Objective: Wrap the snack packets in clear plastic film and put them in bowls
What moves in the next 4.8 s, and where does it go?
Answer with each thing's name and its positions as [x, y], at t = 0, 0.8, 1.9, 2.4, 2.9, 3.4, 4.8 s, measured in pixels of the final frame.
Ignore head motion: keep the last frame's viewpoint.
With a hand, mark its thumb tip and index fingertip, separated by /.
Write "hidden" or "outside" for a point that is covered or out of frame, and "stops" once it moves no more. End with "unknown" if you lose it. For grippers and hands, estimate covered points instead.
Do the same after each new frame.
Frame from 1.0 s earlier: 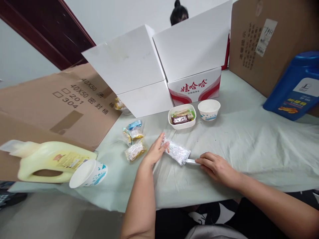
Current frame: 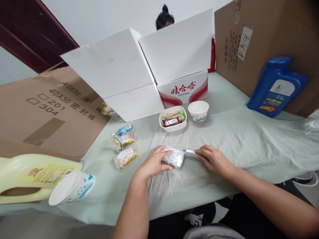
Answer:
white snack packet: [173, 157] [196, 152] [195, 151] [188, 144] [171, 104] [172, 112] [172, 112]
clear plastic film: [174, 157] [195, 146] [197, 160] [191, 158] [192, 147] [193, 148] [196, 158]
white utility knife: [195, 153] [226, 136] [237, 128] stops
left hand: [170, 168]/[173, 152] [181, 151]/[177, 145] [191, 161]/[193, 150] [179, 145]/[180, 143] [164, 105]/[165, 104] [179, 139]/[184, 133] [171, 157]/[172, 157]
right hand: [200, 155]/[195, 154] [227, 135]/[224, 135] [209, 156]/[201, 146] [206, 159]/[202, 141] [206, 160]/[202, 146] [206, 161]/[202, 145] [218, 142]/[217, 144]

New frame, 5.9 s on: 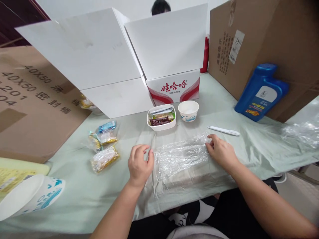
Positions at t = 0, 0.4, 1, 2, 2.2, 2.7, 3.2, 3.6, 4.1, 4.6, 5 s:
clear plastic film: [181, 157] [192, 154] [184, 157] [184, 152] [183, 152] [186, 150] [185, 150] [177, 163] [196, 165] [193, 159] [189, 161]
left hand: [152, 151]/[152, 146] [179, 174]/[180, 154] [165, 178]/[165, 164] [158, 151]/[160, 150] [156, 150]/[157, 148] [184, 176]/[184, 154] [172, 164]/[173, 157] [168, 157]/[169, 155] [191, 197]/[192, 162] [191, 187]/[198, 174] [191, 186]/[196, 174]
right hand: [208, 143]/[207, 138] [218, 134]/[217, 130] [211, 176]/[201, 151] [209, 143]/[208, 145] [208, 144]/[209, 145] [188, 178]/[183, 152] [205, 170]/[202, 144] [202, 176]/[196, 179] [197, 154]/[194, 155] [190, 143]/[188, 141] [188, 160]/[183, 153]

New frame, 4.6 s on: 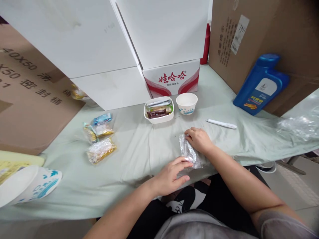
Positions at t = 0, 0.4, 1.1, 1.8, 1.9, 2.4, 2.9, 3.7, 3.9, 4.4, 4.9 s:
clear plastic film: [190, 151] [185, 153] [184, 150] [185, 152] [184, 151] [183, 149] [180, 150] [185, 104] stops
white utility knife: [222, 123] [222, 123] [222, 123] [222, 123] [222, 123] [222, 123] [222, 123] [218, 125] [217, 125] [214, 126] [213, 127]
yellow snack packet: [102, 151] [102, 151] [102, 151] [102, 151] [102, 151] [102, 151] [102, 151] [102, 151] [94, 154] [147, 140] [173, 146]
clear plastic film: [101, 149] [101, 149] [101, 149] [101, 149] [101, 149] [101, 149] [101, 149] [101, 149] [94, 152] [146, 139] [174, 145]
left hand: [187, 177]/[194, 165] [187, 176]/[192, 165] [182, 170]/[183, 162] [182, 172]/[184, 149] [182, 170]/[185, 154] [182, 167]/[186, 156] [178, 163]/[180, 156] [166, 156]/[167, 153] [123, 140]/[117, 133] [142, 143]/[144, 137] [175, 153]/[167, 134]
right hand: [187, 136]/[186, 134] [185, 152]/[180, 145] [190, 175]/[185, 157] [188, 144]/[187, 145] [186, 143]/[187, 144] [187, 139]/[189, 139] [180, 163]/[175, 148] [175, 111]/[183, 109] [179, 111]/[180, 107] [216, 128]/[213, 124] [184, 152]/[178, 151]

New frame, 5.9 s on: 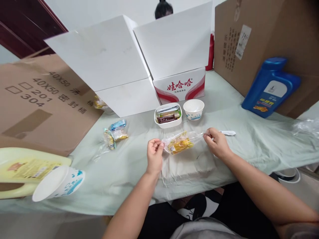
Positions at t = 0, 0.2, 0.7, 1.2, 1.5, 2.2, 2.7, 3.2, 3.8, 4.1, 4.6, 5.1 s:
yellow snack packet: [180, 143] [178, 144] [185, 150] [181, 147] [182, 147] [181, 148] [182, 148] [177, 146] [168, 113] stops
clear plastic film: [182, 142] [181, 143] [184, 149] [186, 143] [184, 143] [182, 144] [182, 159] [179, 159] [176, 153] [178, 155] [179, 153] [181, 149]
left hand: [164, 143]/[158, 141] [161, 142]/[156, 140] [177, 154]/[176, 145] [158, 146]/[155, 142] [157, 148]/[159, 146] [161, 161]/[164, 164] [168, 157]/[171, 156] [169, 145]/[172, 141] [160, 115]/[161, 114] [163, 143]/[164, 141] [162, 144]/[161, 146] [163, 166]/[164, 169]
right hand: [206, 135]/[206, 139] [205, 140]/[206, 142] [195, 147]/[189, 146] [212, 129]/[209, 127] [204, 135]/[201, 135] [204, 161]/[200, 167] [200, 162]/[208, 166] [200, 159]/[200, 160] [200, 159]/[198, 159] [201, 162]/[198, 160] [200, 164]/[196, 159] [208, 169]/[200, 155]

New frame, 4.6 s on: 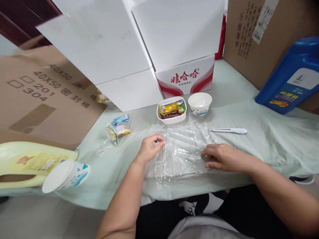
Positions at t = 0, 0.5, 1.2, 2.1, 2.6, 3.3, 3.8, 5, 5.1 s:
clear plastic film: [183, 151] [186, 147] [188, 154] [185, 147] [188, 145] [183, 145] [186, 144] stops
left hand: [165, 142]/[164, 144] [165, 165]/[167, 168] [167, 166]/[165, 166] [162, 141]/[160, 137] [182, 155]/[185, 145] [167, 146]/[165, 135] [158, 159]/[159, 161] [163, 145]/[166, 139] [160, 144]/[163, 138]
right hand: [206, 165]/[201, 159] [215, 171]/[206, 154] [215, 148]/[217, 156] [208, 131]/[210, 133] [209, 131]/[210, 131] [200, 158]/[198, 135] [215, 149]/[213, 152] [210, 160]/[203, 144] [212, 150]/[208, 146]

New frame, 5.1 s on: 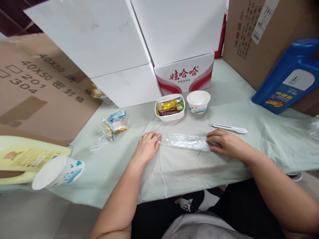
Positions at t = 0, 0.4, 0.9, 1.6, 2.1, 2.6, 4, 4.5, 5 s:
clear plastic film: [183, 141] [179, 143] [188, 159] [180, 146] [179, 146] [183, 153] [185, 149] [190, 148] [182, 135]
left hand: [157, 141]/[161, 135] [190, 166]/[192, 154] [195, 174]/[198, 177] [174, 146]/[173, 137] [176, 147]/[177, 140] [182, 151]/[187, 145] [175, 152]/[184, 151] [185, 156]/[187, 157] [179, 139]/[181, 141]
right hand: [209, 147]/[205, 143] [207, 153]/[203, 150] [200, 159]/[189, 160] [193, 162]/[186, 155] [190, 167]/[182, 156] [190, 172]/[182, 164] [188, 143]/[190, 143] [196, 139]/[195, 137] [195, 149]/[194, 148]

